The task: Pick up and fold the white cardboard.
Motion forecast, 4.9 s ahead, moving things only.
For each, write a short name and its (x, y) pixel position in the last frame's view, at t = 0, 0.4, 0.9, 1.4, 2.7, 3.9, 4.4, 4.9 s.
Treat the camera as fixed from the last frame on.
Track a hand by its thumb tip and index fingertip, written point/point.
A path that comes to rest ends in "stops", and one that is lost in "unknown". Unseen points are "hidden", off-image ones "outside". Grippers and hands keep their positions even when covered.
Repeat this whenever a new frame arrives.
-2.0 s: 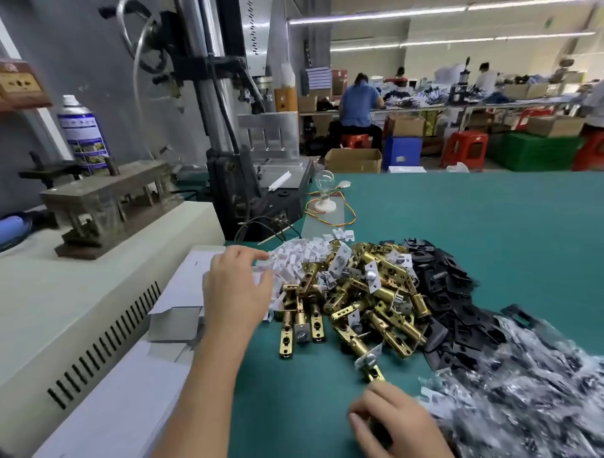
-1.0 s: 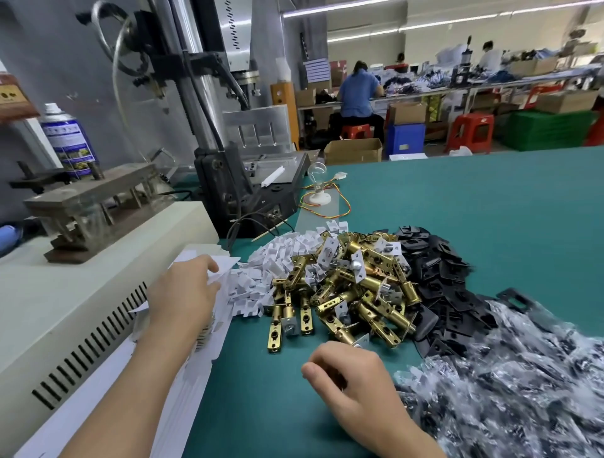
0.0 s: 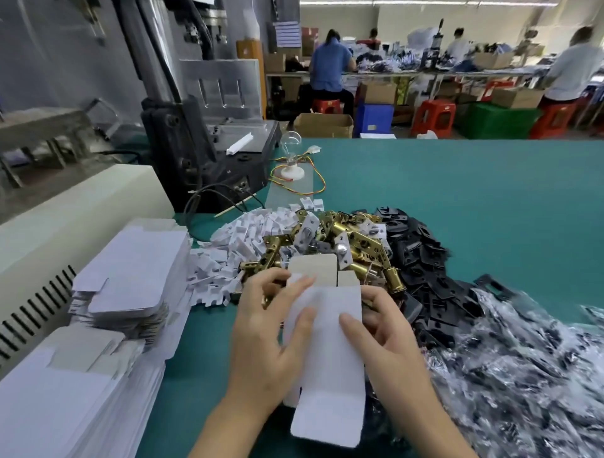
white cardboard box: (327, 348) (307, 382) (283, 388) (353, 334) (344, 338) (331, 339) (321, 341) (324, 346)
left hand: (309, 304)/(313, 278) (298, 296)/(302, 311) (254, 289)/(269, 327) (296, 288)/(311, 281) (330, 319)/(313, 274) (299, 292)/(314, 303) (292, 300)/(289, 263) (293, 299)/(296, 268)
right hand: (341, 312)/(342, 293) (311, 343)/(307, 319) (270, 388)/(274, 326) (381, 328)/(337, 277) (365, 319)/(334, 282) (349, 311)/(334, 299) (346, 313)/(369, 271) (352, 317)/(351, 270)

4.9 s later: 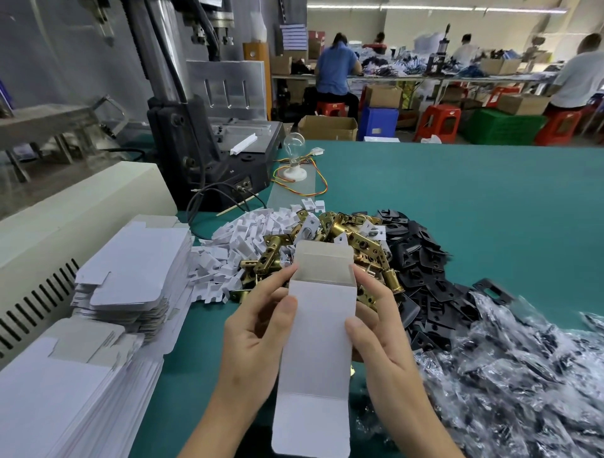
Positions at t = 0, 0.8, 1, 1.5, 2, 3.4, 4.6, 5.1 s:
white cardboard box: (318, 342) (331, 357) (332, 359) (336, 368) (334, 378) (333, 376) (330, 387) (349, 377)
left hand: (290, 296)/(294, 267) (301, 302)/(310, 295) (300, 302)/(300, 288) (303, 306)/(317, 298) (313, 316)/(324, 306) (299, 310)/(309, 304) (306, 316)/(308, 321) (310, 313)/(330, 300)
right hand: (348, 316)/(348, 269) (351, 307)/(334, 303) (348, 308)/(334, 295) (346, 309)/(336, 293) (344, 316)/(329, 310) (334, 327)/(329, 314) (328, 334)/(323, 311) (346, 317)/(336, 301)

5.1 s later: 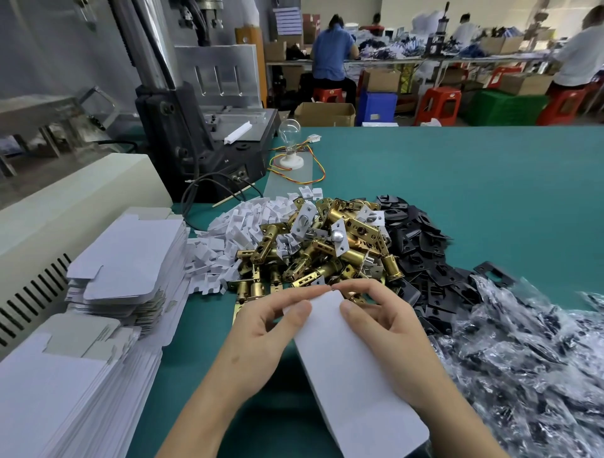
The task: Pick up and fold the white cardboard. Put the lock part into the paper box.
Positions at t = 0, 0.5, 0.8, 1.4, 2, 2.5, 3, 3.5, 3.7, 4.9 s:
white cardboard box: (347, 364) (349, 368) (280, 318) (293, 325) (298, 358) (298, 359) (303, 357) (304, 356) (303, 355) hidden
brass door latch: hidden hidden hidden hidden hidden (361, 227) (350, 210) (314, 251) (325, 302) hidden
left hand: (306, 301)/(327, 287) (305, 300)/(328, 288) (290, 311)/(293, 292) (256, 280)/(279, 273) (307, 379)/(301, 326) (308, 391)/(308, 337) (313, 386)/(312, 337) stops
right hand: (344, 304)/(333, 288) (341, 304)/(334, 290) (332, 323)/(324, 271) (303, 355)/(310, 316) (361, 278)/(356, 278) (371, 232)/(385, 236) (374, 199)/(376, 210) (356, 236)/(351, 232) (356, 279)/(354, 278) unknown

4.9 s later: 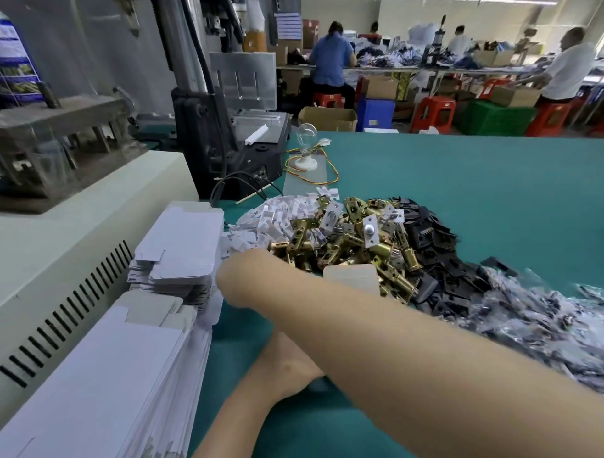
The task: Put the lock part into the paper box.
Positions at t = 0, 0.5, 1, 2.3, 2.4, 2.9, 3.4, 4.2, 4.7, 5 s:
small white plastic piece: hidden hidden (294, 196) (374, 300) (378, 301) (377, 320) (366, 300) (365, 306) (339, 305) hidden

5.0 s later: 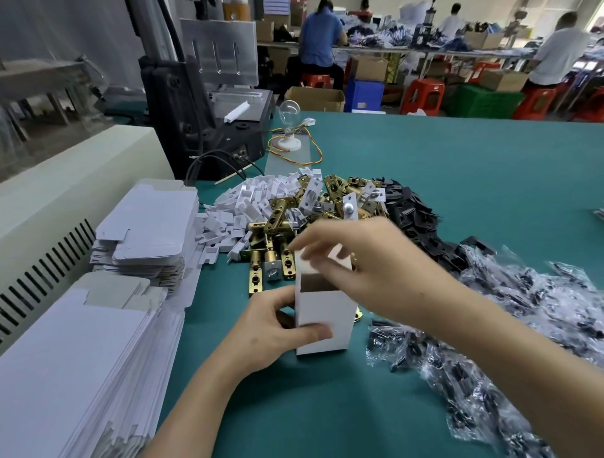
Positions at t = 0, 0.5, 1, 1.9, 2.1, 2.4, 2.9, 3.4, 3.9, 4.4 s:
black strike plate: hidden hidden hidden (353, 239) (329, 281) (316, 285) (309, 264) (300, 271) hidden hidden
left hand: (331, 327)/(330, 296) (331, 325)/(329, 287) (329, 326)/(329, 289) (330, 336)/(329, 295) (331, 337)/(327, 309) (329, 336)/(326, 308) (326, 318)/(322, 284) (327, 318)/(324, 285) (326, 322)/(325, 286) (327, 328)/(328, 288)
right hand: (315, 253)/(292, 248) (400, 270)/(427, 265) (425, 235)/(432, 244) (367, 233)/(359, 232) (334, 274)/(340, 270) (318, 275)/(326, 275) (310, 254)/(324, 260) (301, 267)/(312, 277) (312, 227)/(314, 236) (377, 308)/(388, 302)

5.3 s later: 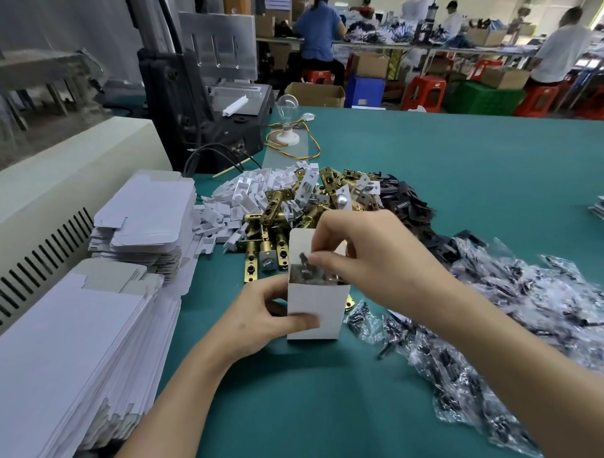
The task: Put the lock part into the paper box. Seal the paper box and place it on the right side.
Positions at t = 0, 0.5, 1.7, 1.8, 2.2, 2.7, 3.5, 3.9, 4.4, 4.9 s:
small clear bag of screws: (313, 270) (293, 258) hidden hidden hidden hidden hidden hidden hidden hidden
left hand: (320, 316)/(319, 283) (315, 300)/(300, 253) (296, 256)/(296, 230) (293, 258)/(285, 217) (291, 264)/(307, 256) (298, 264)/(301, 258) (293, 260)/(309, 255) (294, 260)/(309, 257) (297, 269)/(309, 261) (302, 278)/(308, 265)
right hand: (313, 255)/(319, 256) (298, 251)/(294, 255) (344, 262)/(355, 229) (341, 260)/(367, 218) (345, 258)/(325, 259) (338, 263)/(327, 256) (335, 262)/(327, 254) (334, 264)/(328, 258) (338, 271)/(329, 261) (332, 277)/(326, 269)

